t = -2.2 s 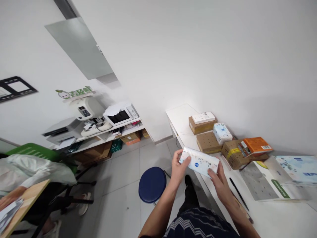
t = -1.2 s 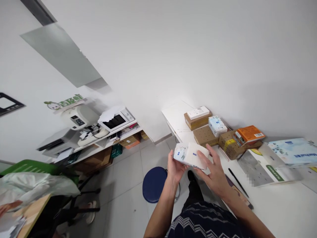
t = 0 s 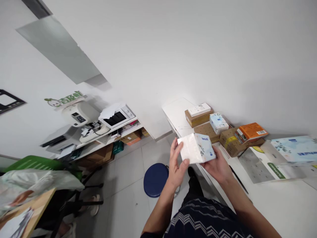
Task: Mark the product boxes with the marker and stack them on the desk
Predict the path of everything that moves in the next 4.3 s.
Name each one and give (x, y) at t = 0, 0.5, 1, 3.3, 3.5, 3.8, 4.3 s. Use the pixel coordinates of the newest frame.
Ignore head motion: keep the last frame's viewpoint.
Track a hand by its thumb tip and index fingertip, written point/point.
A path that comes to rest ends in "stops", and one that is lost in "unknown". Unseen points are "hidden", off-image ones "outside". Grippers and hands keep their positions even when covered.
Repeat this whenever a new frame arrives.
white and blue tissue pack: (196, 148) (193, 153) (193, 154) (192, 152) (196, 153) (200, 154) (203, 166)
black marker pen: (239, 180) (239, 180) (239, 180) (243, 166) (242, 175) (219, 160) (224, 167)
left hand: (187, 159)/(182, 144) (200, 170)/(188, 149) (201, 168)/(196, 148) (200, 162)/(175, 143) (206, 163)/(175, 145) (206, 165)/(182, 150) (206, 184)/(195, 149)
right hand: (210, 145)/(204, 142) (202, 151)/(195, 151) (202, 153)/(196, 153) (233, 161)/(235, 162) (226, 165)/(224, 154) (199, 162)/(212, 144) (207, 177)/(209, 151)

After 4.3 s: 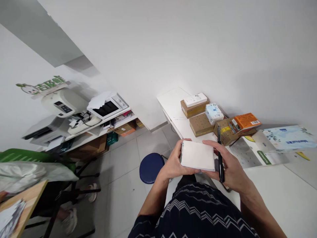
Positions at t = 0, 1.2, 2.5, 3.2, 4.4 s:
white and blue tissue pack: (198, 156) (196, 154) (193, 152) (193, 152) (186, 146)
black marker pen: (220, 157) (235, 182) (230, 168) stops
left hand: (200, 173)/(191, 140) (203, 172)/(182, 144) (199, 166)/(181, 142) (200, 168)/(180, 142) (192, 157)/(173, 137)
right hand: (201, 167)/(205, 142) (205, 162)/(199, 158) (202, 154)/(199, 156) (199, 155)/(197, 158) (216, 170)/(221, 167)

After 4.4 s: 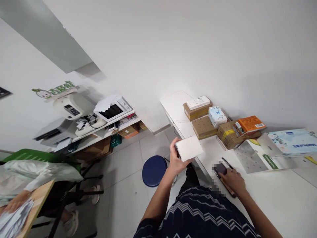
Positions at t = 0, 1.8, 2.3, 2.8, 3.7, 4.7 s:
white and blue tissue pack: (189, 148) hidden hidden hidden (184, 146) (198, 153)
smartphone: (224, 178) (195, 165) (196, 165) (197, 166) (220, 173) hidden
right hand: (220, 174)/(225, 171) (197, 155)/(184, 165) (199, 154)/(185, 162) (200, 155)/(185, 164) (219, 176)/(220, 167) (201, 159)/(203, 147)

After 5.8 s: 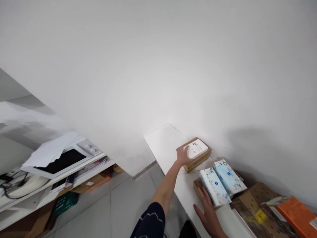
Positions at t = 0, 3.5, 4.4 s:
white power bank box: (195, 149) outside outside
left hand: (194, 160)/(188, 145) outside unknown
right hand: (196, 202)/(197, 188) outside outside

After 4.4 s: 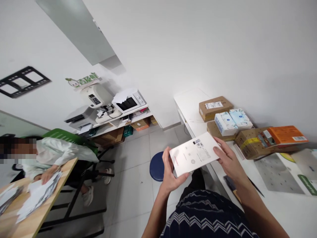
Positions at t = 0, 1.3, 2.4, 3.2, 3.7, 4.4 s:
white power bank box: (195, 153) (200, 150) (197, 155) (203, 156) stops
left hand: (188, 174)/(168, 150) (175, 156)/(176, 152) (178, 170)/(175, 162) (174, 156)/(175, 150) (173, 158)/(173, 150) (174, 156)/(177, 146)
right hand: (215, 147)/(212, 137) (222, 147)/(223, 148) (218, 154)/(218, 152) (226, 161)/(225, 152) stops

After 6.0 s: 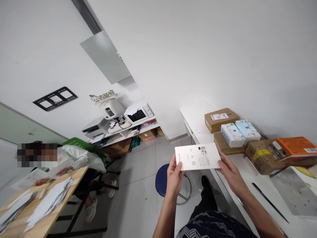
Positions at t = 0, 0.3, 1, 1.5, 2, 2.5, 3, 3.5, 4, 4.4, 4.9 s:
black marker pen: (270, 202) (270, 202) (262, 190) (265, 174) (250, 179) (221, 189) (223, 189) (231, 183) (259, 183) (263, 193) (267, 197)
smartphone: (252, 206) (252, 206) (252, 206) (252, 206) (252, 206) (252, 206) (252, 206) (252, 206) (252, 206) (252, 206) (245, 193)
white power bank box: (197, 157) (193, 159) (198, 171) (196, 168) (208, 185) (213, 196) (215, 199) (214, 198) (210, 195) (210, 194) (210, 191)
left hand: (181, 161)/(177, 153) (174, 159)/(172, 157) (191, 165)/(182, 159) (194, 171)/(184, 161) (199, 175)/(186, 160) (206, 177)/(194, 161) (205, 178)/(195, 161) (204, 177)/(194, 160) (198, 173)/(188, 160) (198, 171)/(188, 159) (199, 170)/(188, 158)
right hand: (218, 159)/(216, 151) (210, 167)/(212, 163) (268, 204)/(263, 203) (257, 180)/(261, 183) unknown

